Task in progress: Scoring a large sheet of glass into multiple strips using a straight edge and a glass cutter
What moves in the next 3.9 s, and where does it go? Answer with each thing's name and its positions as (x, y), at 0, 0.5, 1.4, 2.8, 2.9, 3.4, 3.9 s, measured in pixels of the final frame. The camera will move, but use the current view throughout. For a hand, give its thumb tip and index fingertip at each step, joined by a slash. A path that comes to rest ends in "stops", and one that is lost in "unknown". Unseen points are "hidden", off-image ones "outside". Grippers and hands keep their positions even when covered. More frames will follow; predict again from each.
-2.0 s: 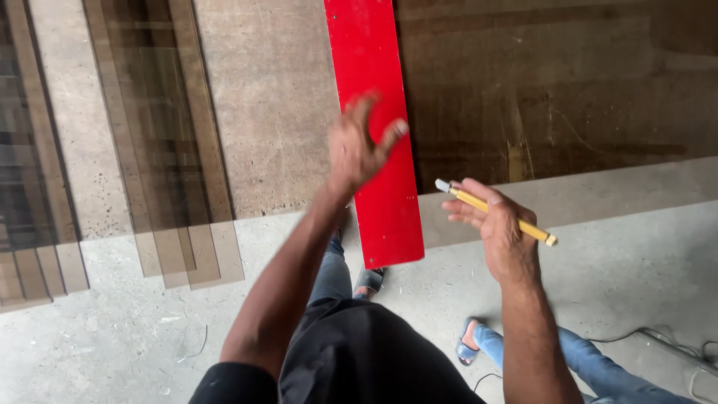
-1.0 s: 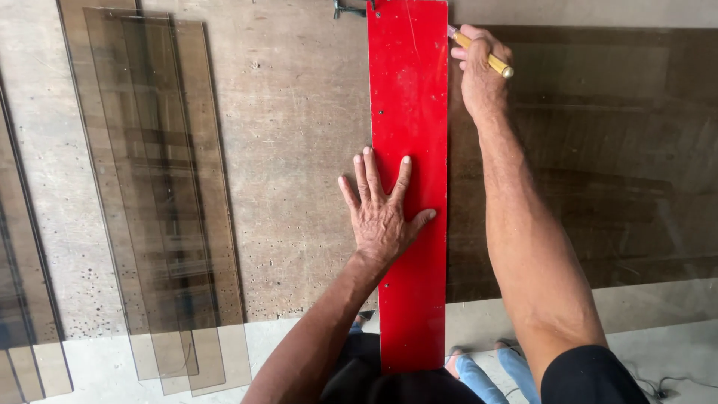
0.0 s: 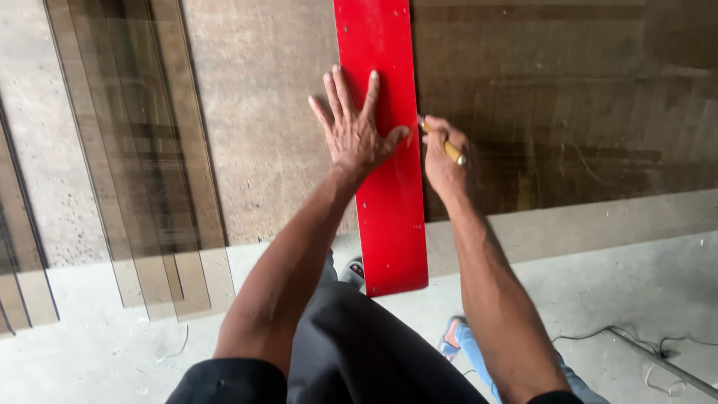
red straight edge: (383, 123) (385, 157) (378, 166) (374, 157) (362, 156) (313, 164) (430, 161)
yellow glass cutter: (442, 140) (447, 305) (427, 290) (422, 273) (422, 270) (429, 311) (494, 356)
tinted glass strip: hidden hidden hidden hidden hidden (326, 122) (298, 118)
left hand: (408, 129)/(373, 71) (408, 131)/(369, 85) (392, 247)/(354, 240) (391, 259)/(369, 256) (380, 258)/(358, 257) (327, 263)/(309, 279) (422, 247)/(395, 254)
right hand: (438, 129)/(425, 118) (448, 297)/(436, 276) (428, 283)/(424, 273) (445, 257)/(418, 254) (444, 256)/(418, 253) (441, 289)/(420, 297) (508, 337)/(481, 340)

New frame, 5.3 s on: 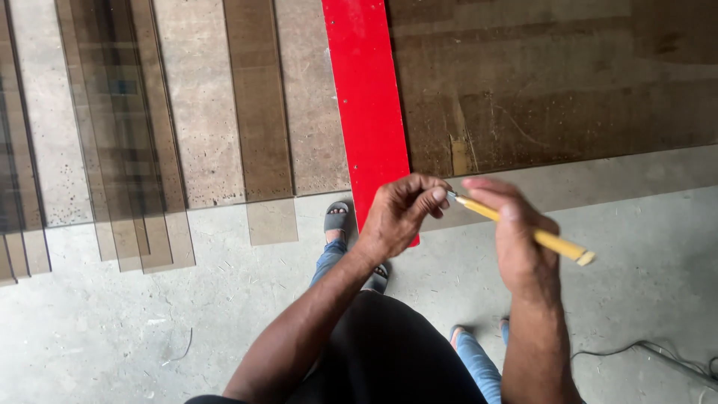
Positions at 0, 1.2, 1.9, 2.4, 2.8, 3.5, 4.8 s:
red straight edge: (369, 107) (358, 57) (359, 62) (368, 93) (377, 122) (369, 133) (365, 127)
yellow glass cutter: (521, 227) outside outside (420, 106) (436, 248) (425, 245) (418, 235)
left hand: (448, 193)/(450, 193) (386, 98)/(355, 47) (385, 99)/(354, 47) (384, 96)/(353, 49) (384, 93)/(351, 59) (382, 198)/(339, 183) (396, 206)/(379, 214)
right hand: (511, 207)/(475, 188) outside outside (415, 95)/(405, 90) (435, 238)/(425, 224) (426, 255)/(423, 245) (436, 216)/(417, 222)

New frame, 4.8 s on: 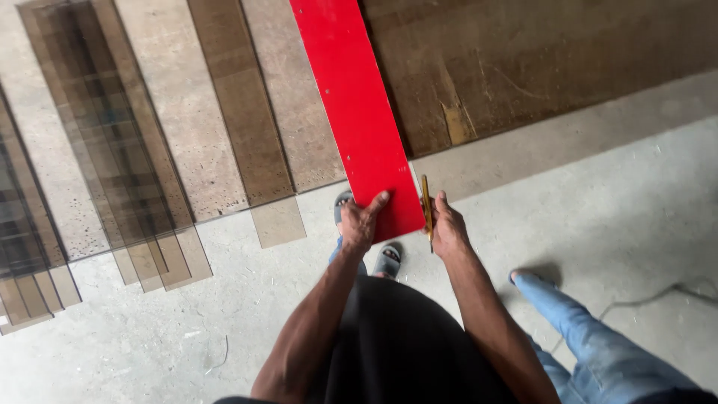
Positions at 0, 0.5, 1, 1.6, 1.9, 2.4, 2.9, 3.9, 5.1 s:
red straight edge: (356, 112) (265, 126) (294, 124) (378, 87) (387, 88) (397, 91) (397, 91) (402, 77) (403, 68)
yellow glass cutter: (427, 212) (428, 211) (432, 246) (496, 260) (511, 208) (583, 133) (570, 237) outside outside
tinted glass strip: hidden (296, 115) (245, 118) stops
left hand: (398, 187)/(384, 198) (308, 206)/(296, 217) (318, 200)/(319, 218) (377, 128)/(337, 115) (412, 104)/(365, 56) (483, 141)/(483, 166) (505, 210)/(505, 210) (417, 64)/(378, 12) (423, 65)/(382, 10)
right hand: (442, 190)/(424, 199) (442, 189)/(421, 197) (434, 221)/(422, 233) (493, 247)/(486, 245) (504, 200)/(500, 196) (617, 113)/(586, 122) (559, 226)/(527, 206) outside outside

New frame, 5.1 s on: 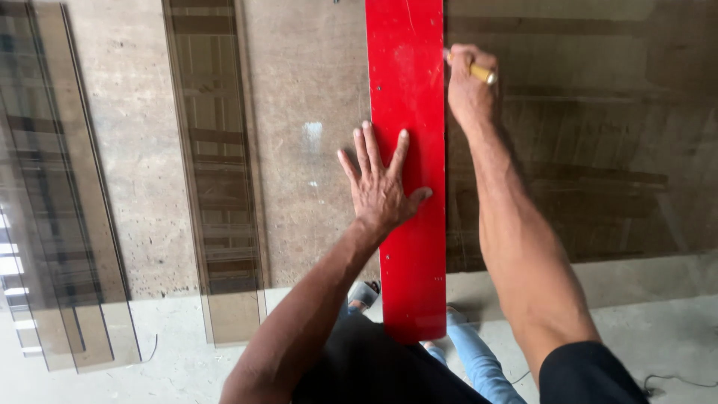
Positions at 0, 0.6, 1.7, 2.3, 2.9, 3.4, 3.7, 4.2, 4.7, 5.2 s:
red straight edge: (409, 157) (408, 188) (401, 210) (400, 208) (405, 220) (401, 223) (345, 233) (341, 243) (435, 215) (454, 196)
yellow glass cutter: (470, 67) (466, 328) (440, 322) (442, 324) (443, 322) (438, 316) (436, 327) (423, 382) (491, 401) (569, 342)
left hand: (431, 195)/(405, 133) (431, 193)/(401, 135) (432, 302)/(406, 293) (422, 305)/(400, 298) (436, 317)/(414, 310) (423, 317)/(402, 312) (370, 319)/(351, 313) (349, 314)/(333, 323) (415, 272)/(378, 252) (471, 239)/(439, 172)
right hand: (463, 53)/(447, 55) (466, 319)/(454, 297) (454, 321)/(438, 305) (460, 310)/(439, 308) (458, 311)/(440, 310) (455, 308)/(437, 305) (456, 314)/(431, 308) (431, 367)/(415, 367) (496, 394)/(483, 381) (574, 340)/(565, 325)

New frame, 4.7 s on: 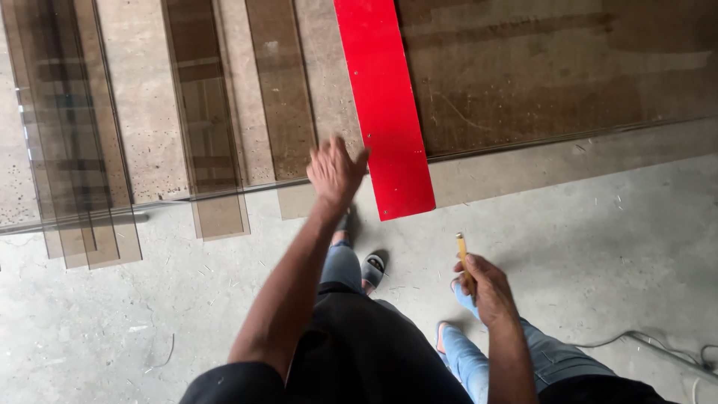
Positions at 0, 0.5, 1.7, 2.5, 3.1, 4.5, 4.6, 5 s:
red straight edge: (381, 95) (396, 79) (410, 66) (395, 41) (395, 47) (412, 118) (412, 116) (404, 122)
yellow glass cutter: (466, 266) (512, 170) (547, 142) outside outside (468, 248) (471, 235) (451, 218)
left hand: (375, 152)/(343, 145) (418, 116)/(380, 62) (473, 107)/(466, 104) (423, 94)/(389, 31) (422, 92)/(389, 29) (424, 95)/(389, 56) (428, 125)/(386, 96) (431, 173)/(409, 185)
right hand: (467, 254)/(457, 253) (513, 164)/(508, 161) (545, 120)/(509, 118) outside outside (458, 245)/(462, 251) (468, 239)/(460, 234) (459, 205)/(448, 196)

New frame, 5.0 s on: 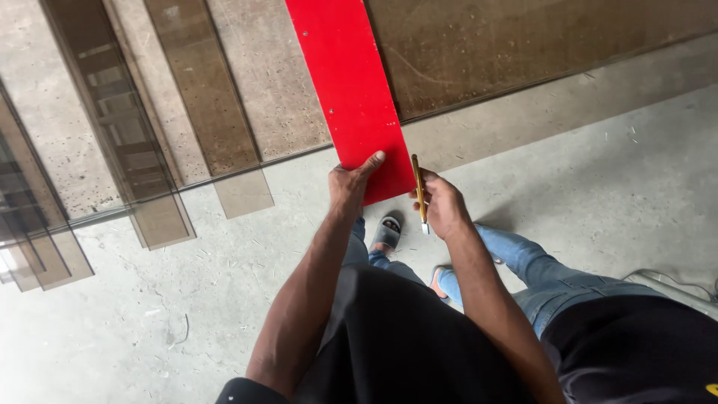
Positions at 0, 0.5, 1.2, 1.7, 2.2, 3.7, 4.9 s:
red straight edge: (349, 90) (345, 76) (313, 81) (223, 107) (353, 76) (385, 27) (398, 47)
yellow glass cutter: (420, 194) (419, 187) (421, 194) (427, 224) (483, 229) (590, 138) (582, 182)
tinted glass strip: hidden hidden hidden (277, 109) (234, 84) stops
left hand: (386, 149)/(368, 162) (390, 149)/(371, 163) (357, 166)/(340, 177) (248, 185)/(242, 207) (359, 150)/(363, 168) (402, 71)/(358, 11) (503, 141)/(506, 140)
right hand: (426, 178)/(415, 168) (435, 157)/(414, 164) (439, 164)/(416, 170) (430, 191)/(413, 205) (476, 204)/(471, 212) (588, 112)/(590, 113) (572, 167)/(533, 145)

